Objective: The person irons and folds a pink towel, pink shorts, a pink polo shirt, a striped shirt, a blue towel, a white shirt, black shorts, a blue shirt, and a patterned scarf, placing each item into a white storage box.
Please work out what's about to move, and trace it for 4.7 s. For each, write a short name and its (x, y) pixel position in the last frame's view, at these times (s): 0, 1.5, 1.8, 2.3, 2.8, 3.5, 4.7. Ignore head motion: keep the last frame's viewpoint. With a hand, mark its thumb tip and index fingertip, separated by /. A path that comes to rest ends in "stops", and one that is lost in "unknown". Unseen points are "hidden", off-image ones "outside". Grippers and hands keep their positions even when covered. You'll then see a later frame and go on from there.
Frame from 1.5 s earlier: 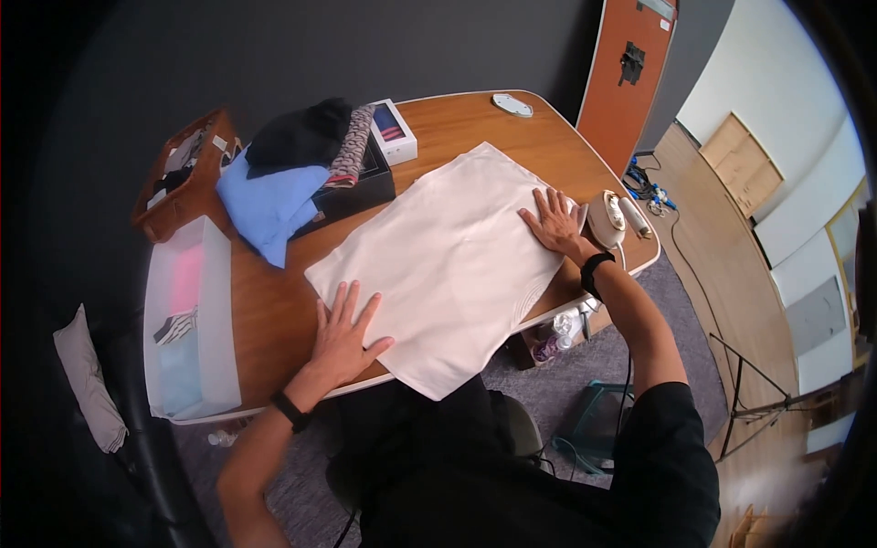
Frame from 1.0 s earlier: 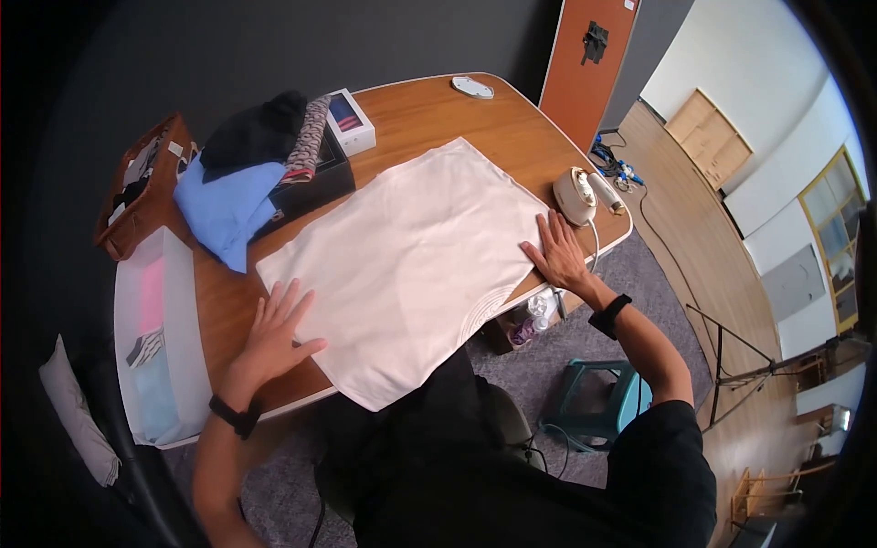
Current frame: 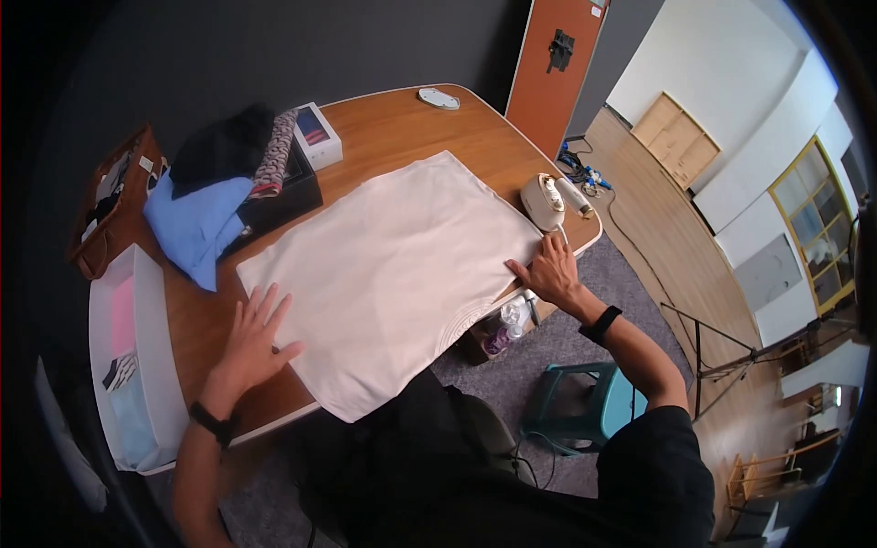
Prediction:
small cream iron: (548, 201) (497, 196) (498, 193) (518, 182) (507, 206) (551, 201) (561, 234)
left hand: (299, 348)/(285, 300) (310, 385)/(350, 352) (320, 399)/(345, 352) (323, 400)/(346, 353) (335, 402)/(347, 352) stops
right hand: (511, 266)/(539, 249) (500, 205)/(504, 175) (500, 199)/(506, 177) (518, 189)/(522, 164) (511, 214)/(514, 185) (557, 218)/(560, 182) (566, 251)/(572, 215)

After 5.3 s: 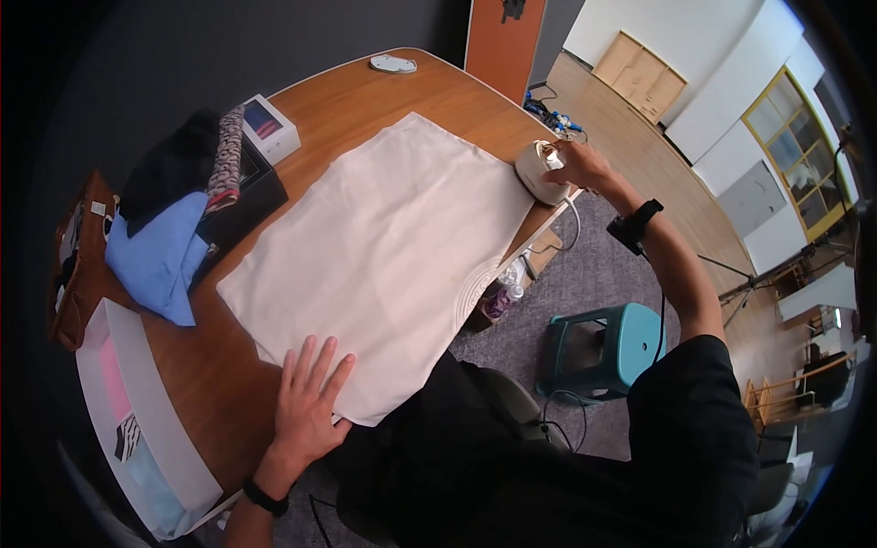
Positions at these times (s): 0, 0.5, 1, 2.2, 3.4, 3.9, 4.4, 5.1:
small cream iron: (545, 170) (520, 183) (499, 231) (413, 223) (429, 153) (421, 140) (356, 152) (419, 101)
right hand: (545, 181)/(554, 159) (535, 201)/(528, 156) (512, 247)/(503, 200) (427, 239)/(415, 192) (431, 160)/(433, 137) (426, 146)/(424, 126) (359, 156)/(355, 132) (417, 107)/(423, 90)

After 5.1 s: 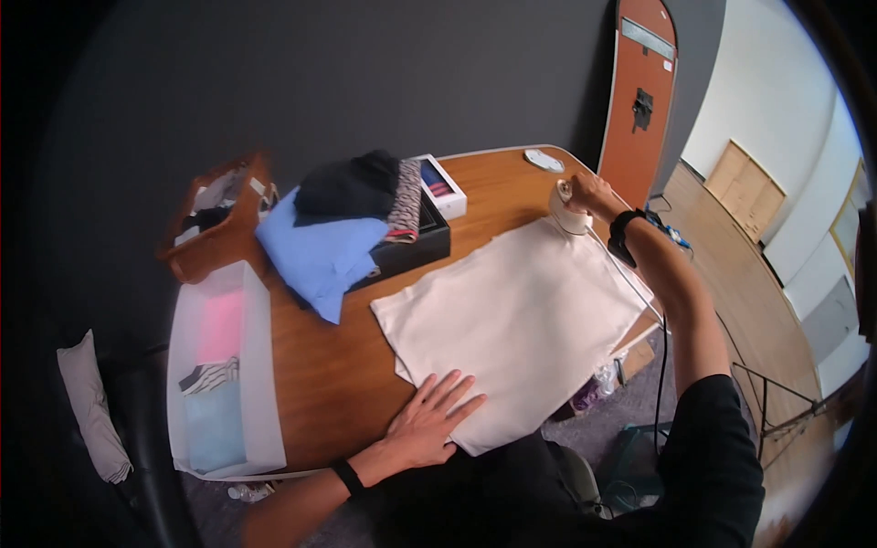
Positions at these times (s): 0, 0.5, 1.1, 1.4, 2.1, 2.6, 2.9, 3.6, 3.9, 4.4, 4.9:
small cream iron: (571, 204) (575, 224) (565, 236) (538, 292) (583, 265) (578, 325) (599, 284) (516, 278) (529, 245) (480, 276) (519, 221)
right hand: (569, 209)/(575, 195) (577, 226)/(581, 214) (571, 242)/(566, 219) (550, 303)/(540, 269) (592, 275)/(584, 243) (593, 338)/(584, 300) (610, 295)/(601, 260) (525, 284)/(516, 255) (534, 247)/(533, 229) (490, 280)/(480, 253) (524, 221)/(523, 208)

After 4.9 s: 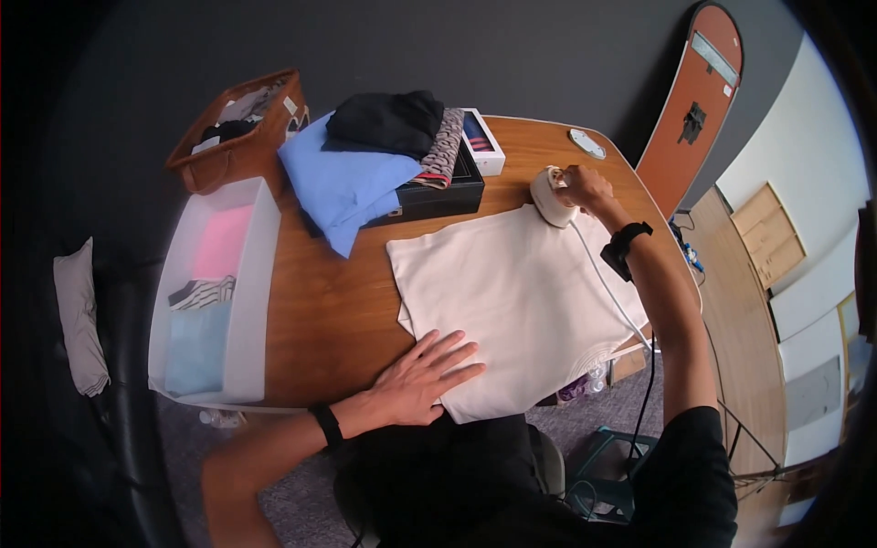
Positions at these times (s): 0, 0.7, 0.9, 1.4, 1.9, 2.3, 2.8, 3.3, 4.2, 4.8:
small cream iron: (555, 195) (539, 241) (570, 222) (554, 335) (619, 323) (651, 315) (685, 305) (662, 294) (689, 293) (689, 290)
right hand: (561, 196)/(561, 182) (551, 249)/(550, 221) (576, 227)/(577, 203) (576, 349)/(562, 310) (633, 334)/(631, 298) (663, 327)/(665, 302) (692, 315)/(699, 293) (671, 303)/(680, 285) (694, 293)/(705, 287) (696, 294)/(703, 293)

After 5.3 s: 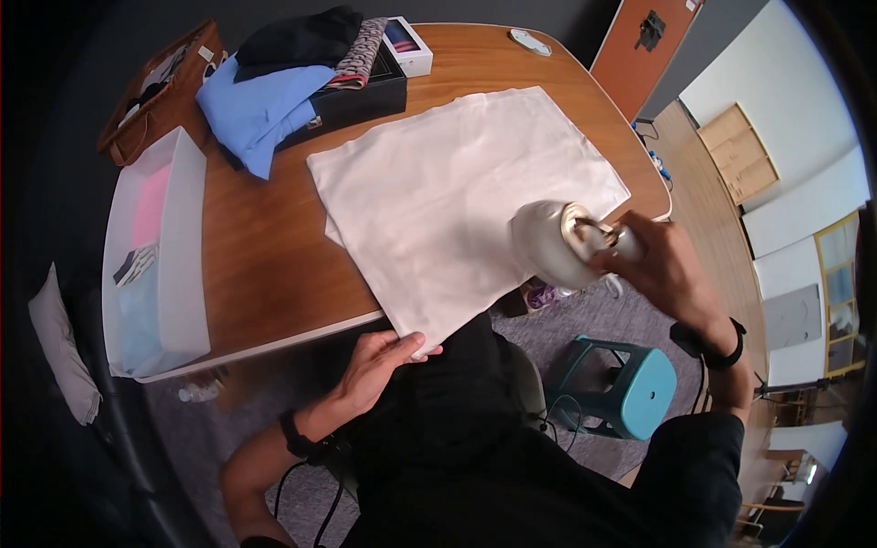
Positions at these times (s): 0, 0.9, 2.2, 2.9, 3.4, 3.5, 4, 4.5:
small cream iron: (565, 242) (536, 264) (499, 164) (385, 193) (355, 209) (355, 198) (457, 194) (611, 196)
left hand: (423, 343)/(434, 336) (417, 341)/(425, 336) (418, 340)/(423, 348) (420, 339)/(420, 356) (419, 339)/(411, 363) (418, 340)/(408, 364) (414, 340)/(409, 363) (408, 353)/(405, 361)
right hand: (599, 264)/(617, 242) (561, 273)/(580, 256) (518, 151)/(516, 139) (414, 187)/(407, 149) (360, 210)/(360, 177) (359, 193)/(361, 164) (481, 186)/(476, 158) (640, 181)/(637, 168)

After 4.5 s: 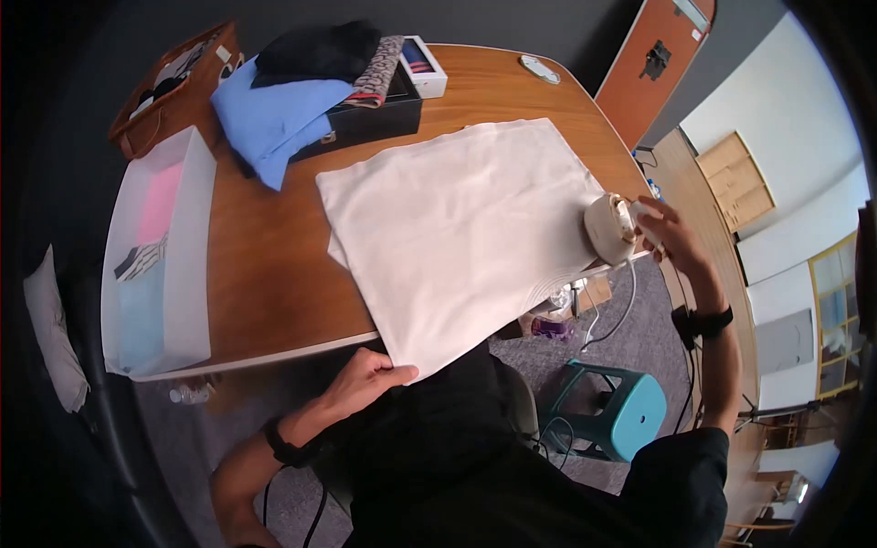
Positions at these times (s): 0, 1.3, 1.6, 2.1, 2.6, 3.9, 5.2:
white shirt: (463, 236) (497, 234) (495, 234) (500, 234) (505, 254) (520, 247) (508, 225)
small cream iron: (612, 227) (638, 188) stops
left hand: (411, 373)/(407, 380) (401, 356)/(404, 352) (416, 366)/(418, 353) (414, 392)/(411, 330) (354, 374)/(395, 323) (340, 276)/(365, 267) (415, 200)/(424, 171)
right hand: (642, 214)/(639, 201) (674, 231)/(684, 220) (542, 340)/(539, 302) (482, 365)/(457, 321) (506, 383)/(473, 355) (578, 335)/(570, 345) (587, 220)/(592, 209)

